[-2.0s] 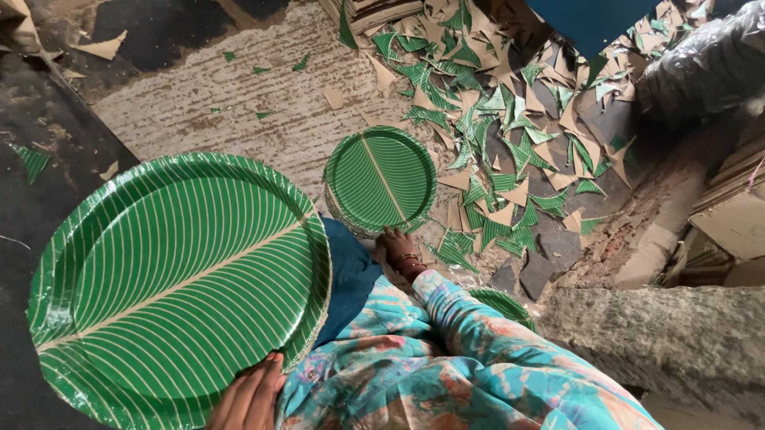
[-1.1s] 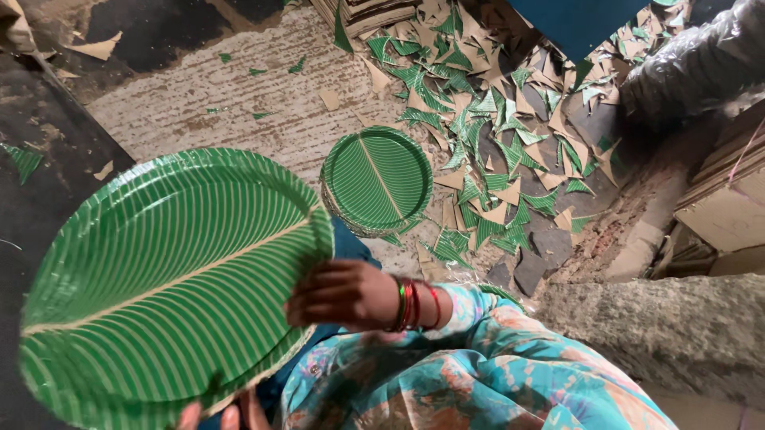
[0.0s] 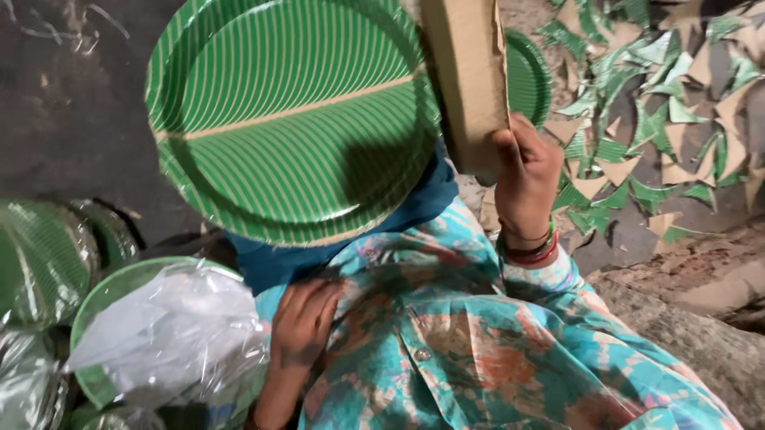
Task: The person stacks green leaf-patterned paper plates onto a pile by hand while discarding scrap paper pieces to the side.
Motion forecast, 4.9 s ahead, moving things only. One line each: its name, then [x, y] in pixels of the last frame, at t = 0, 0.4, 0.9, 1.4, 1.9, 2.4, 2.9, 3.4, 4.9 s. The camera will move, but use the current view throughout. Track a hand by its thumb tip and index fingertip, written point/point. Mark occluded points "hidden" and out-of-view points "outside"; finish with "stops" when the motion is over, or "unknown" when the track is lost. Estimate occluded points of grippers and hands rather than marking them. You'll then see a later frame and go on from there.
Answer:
stack of green leaf-patterned paper plates: [293, 110] [293, 110] [293, 110] [293, 110] [273, 116] [272, 133] [254, 143] [292, 120] [276, 174]
green leaf-patterned paper plate: [469, 66] [460, 89] [473, 88] [571, 47] [500, 72] [447, 112] [447, 112] hidden hidden
green leaf-patterned paper plate: [293, 110] [293, 110] [293, 110] [293, 110] [271, 116] [264, 135] [542, 13] [504, 76] hidden
green leaf-patterned paper plate: hidden hidden hidden hidden hidden hidden [289, 123] [310, 110] [314, 149]
left hand: [333, 293]/[334, 283] [318, 355]/[321, 358] [289, 321]/[290, 313] [315, 240]/[302, 224] [363, 245]/[362, 215] [357, 233]/[368, 204] [365, 229]/[348, 209] [374, 216]/[373, 191] [376, 254]/[374, 247]
right hand: [508, 127]/[500, 135] [466, 121]/[458, 135] [468, 131]/[470, 122] [540, 87]/[528, 73] [457, 143]/[460, 123] [501, 103]/[508, 78] [584, 76]/[591, 76] [479, 139]/[479, 133] [415, 251]/[395, 227]

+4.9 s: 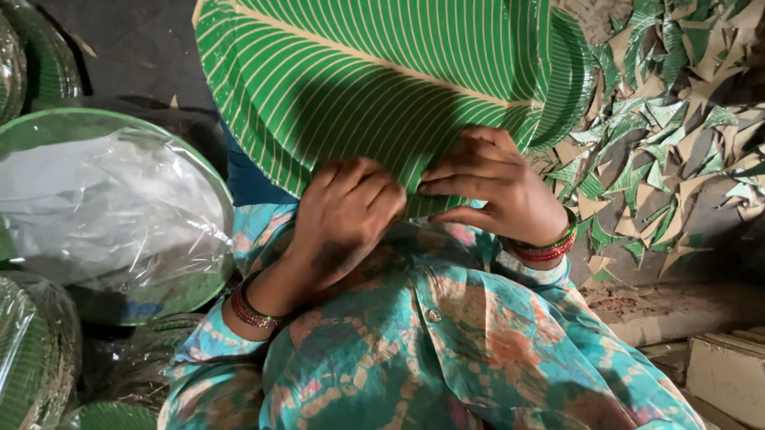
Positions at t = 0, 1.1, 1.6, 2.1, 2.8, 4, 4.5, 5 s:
stack of green leaf-patterned paper plates: [371, 66] [372, 51] [407, 65] [371, 48] [353, 45] [394, 62] [390, 59] [417, 37]
green leaf-patterned paper plate: [371, 62] [540, 78] [538, 84] [535, 93] hidden hidden hidden hidden
green leaf-patterned paper plate: hidden [369, 52] [391, 54] [651, 46] [597, 81] stops
green leaf-patterned paper plate: hidden hidden hidden [358, 49] [342, 43] [390, 61] [387, 57] [394, 42]
left hand: [396, 207]/[399, 199] [391, 210]/[412, 179] [392, 236]/[385, 230] [397, 221]/[401, 181] [423, 198]/[399, 171] [253, 65]/[194, 7] [242, 63]/[214, 8] [320, 115]/[258, 31]
right hand: [438, 219]/[429, 186] [478, 109]/[485, 98] [548, 137]/[579, 123] [583, 78]/[582, 66] [270, 299]/[225, 264] [516, 69]/[558, 20] [521, 66]/[515, 43] [353, 228]/[343, 166]

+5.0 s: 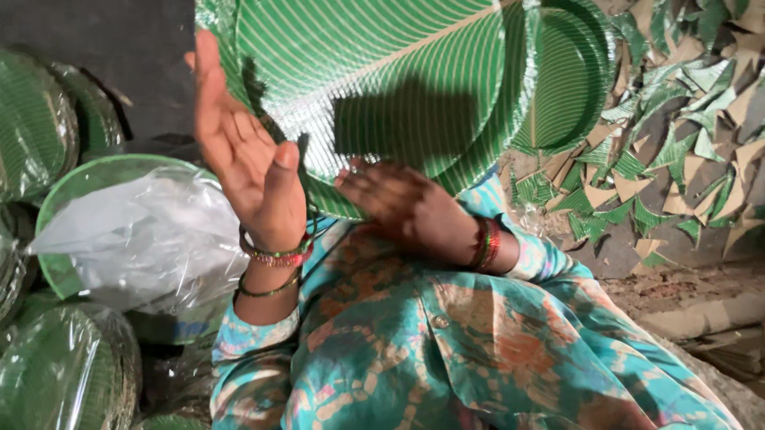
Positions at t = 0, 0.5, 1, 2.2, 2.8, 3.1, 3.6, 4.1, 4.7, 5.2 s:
stack of green leaf-patterned paper plates: [365, 66] [354, 63] [333, 66] [345, 59] [345, 110] [356, 82] [362, 86] [353, 79] stops
green leaf-patterned paper plate: [365, 66] [354, 63] [333, 70] [543, 62] hidden hidden hidden hidden hidden hidden
green leaf-patterned paper plate: hidden hidden hidden [349, 55] [465, 71] [624, 30] [552, 64] [552, 64] hidden hidden
green leaf-patterned paper plate: hidden hidden hidden hidden hidden [356, 79] [362, 83] [674, 49] [562, 56] hidden
green leaf-patterned paper plate: hidden hidden hidden hidden hidden hidden hidden [353, 76] [350, 81] [387, 76]
left hand: [301, 144]/[238, 80] [335, 211]/[344, 189] [347, 206]/[344, 203] [387, 203]/[396, 180] [344, 147]/[347, 124] [393, 218]/[394, 183] [371, 204]/[368, 209] [392, 209]/[402, 176] [372, 195]/[368, 194] [369, 189]/[382, 190]
right hand: [356, 241]/[338, 184] [375, 218]/[370, 202] [385, 222]/[380, 192] [477, 122]/[481, 110] [551, 99]/[604, 49] [570, 64]/[576, 34] [523, 116]/[525, 71] [635, 48]/[634, 26] [506, 81]/[499, 77] [593, 92]/[612, 58]

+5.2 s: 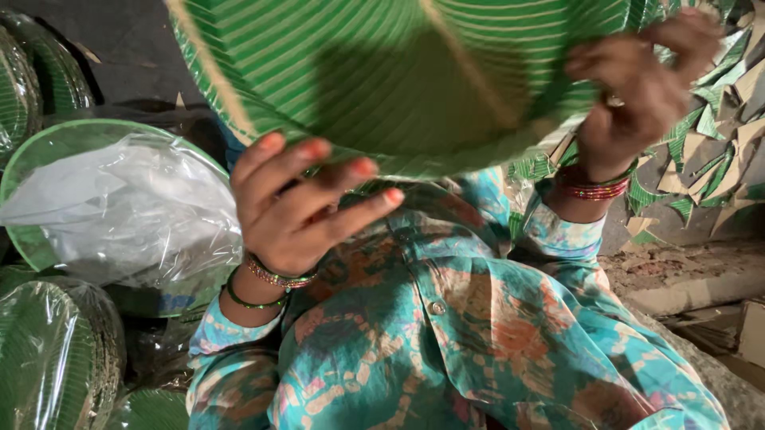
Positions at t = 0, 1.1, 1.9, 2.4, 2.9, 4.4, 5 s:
stack of green leaf-patterned paper plates: [371, 48] [384, 48] [353, 51] [354, 47] [365, 58] [385, 57] [356, 49]
green leaf-patterned paper plate: [406, 42] [598, 47] hidden hidden hidden hidden hidden
green leaf-patterned paper plate: hidden [384, 46] [669, 9] [574, 37] hidden hidden hidden
green leaf-patterned paper plate: hidden hidden hidden hidden hidden [418, 77] [591, 33]
left hand: [380, 172]/[396, 175] [374, 178]/[385, 175] [363, 175]/[361, 147] [384, 187]/[389, 176] [386, 189]/[385, 190] [401, 169]/[400, 169] [392, 183]/[395, 163]
right hand: [629, 78]/[657, 41] [512, 84]/[529, 69] [593, 28]/outside [505, 78]/[524, 54] [569, 93]/[540, 74] [562, 62]/[576, 33] [529, 65]/[533, 47]

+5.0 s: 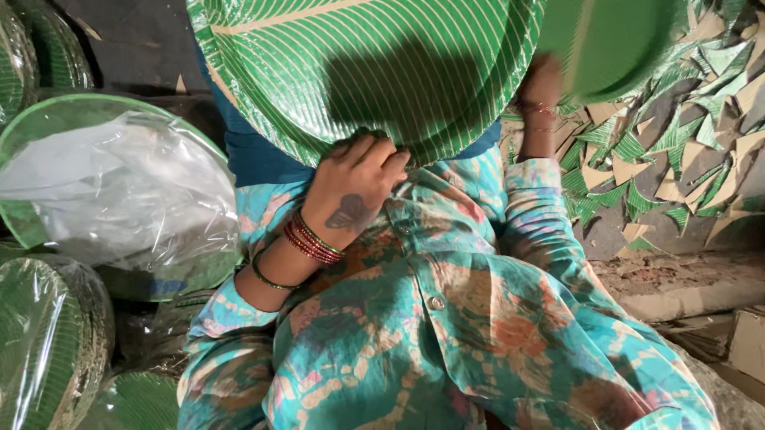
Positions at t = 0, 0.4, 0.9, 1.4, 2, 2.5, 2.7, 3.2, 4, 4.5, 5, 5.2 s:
stack of green leaf-patterned paper plates: [365, 38] [361, 36] [375, 41] [358, 38] [376, 38] [320, 38] [316, 39] [429, 59] [370, 46] [383, 44] [369, 44] [384, 52]
green leaf-patterned paper plate: [365, 36] [362, 32] [430, 41] [617, 25] [594, 34] [594, 34] [594, 34] hidden hidden hidden hidden hidden
green leaf-patterned paper plate: hidden hidden hidden [366, 31] [386, 22] [555, 31] [708, 20] [607, 43] [610, 50] stops
green leaf-patterned paper plate: hidden hidden hidden hidden hidden [320, 38] [316, 39] [429, 57] [370, 43] [382, 41] [367, 45] [415, 38]
left hand: [396, 176]/[399, 156] [398, 169]/[404, 154] [394, 162]/[408, 172] [389, 175]/[412, 145] [396, 166]/[396, 169] [399, 151]/[427, 127] [374, 165]/[400, 118] [401, 188]/[431, 168] [378, 182]/[396, 159] [391, 178]/[388, 168] [385, 181]/[425, 150] [422, 243]/[472, 225]
right hand: [532, 67]/[537, 50] [535, 55]/[551, 36] [533, 125]/[514, 99] [538, 61]/[536, 37] [565, 54]/[605, 17] [612, 87]/[616, 68] [610, 39]/[628, 10] [503, 100]/[511, 76] [499, 65]/[540, 12] [461, 174]/[464, 120] [431, 173]/[438, 161] [497, 178]/[502, 161]

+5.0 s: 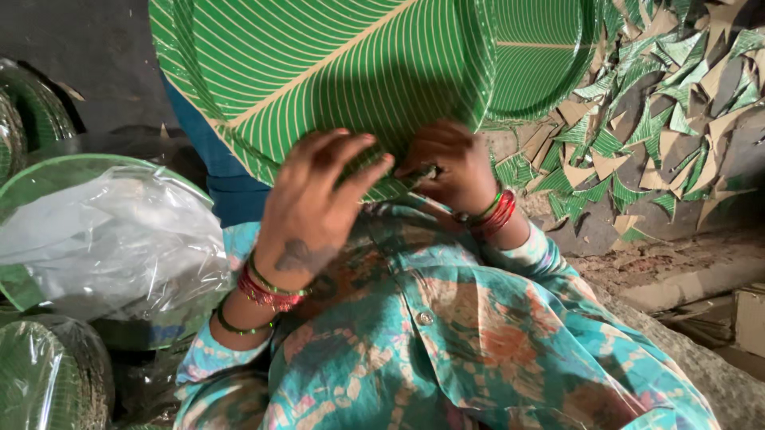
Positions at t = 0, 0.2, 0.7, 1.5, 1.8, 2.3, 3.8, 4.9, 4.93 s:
stack of green leaf-patterned paper plates: [323, 60] [338, 65] [338, 65] [302, 70] [264, 53] [367, 1] [354, 50] [358, 33] [359, 33]
green leaf-patterned paper plate: [323, 60] [368, 48] [511, 24] [619, 42] [619, 42] [619, 42] hidden hidden hidden
green leaf-patterned paper plate: hidden hidden [278, 85] [328, 64] [298, 34] outside hidden hidden hidden
green leaf-patterned paper plate: hidden hidden hidden hidden hidden outside outside [512, 31] [512, 31]
green leaf-patterned paper plate: hidden hidden hidden hidden hidden hidden [355, 50] outside outside
left hand: [360, 188]/[392, 154] [401, 245]/[445, 222] [399, 350]/[435, 311] [309, 208]/[313, 196] [289, 208]/[290, 205] [370, 194]/[378, 167] [391, 199]/[402, 167] [394, 207]/[396, 165] [391, 209]/[396, 172]
right hand: [408, 175]/[414, 162] [470, 172]/[471, 156] [461, 78]/[468, 54] [490, 104]/[494, 50] [390, 180]/[377, 153] [614, 80]/[626, 42] [543, 51]/[550, 26] [545, 60]/[535, 50] [532, 66]/[524, 57]

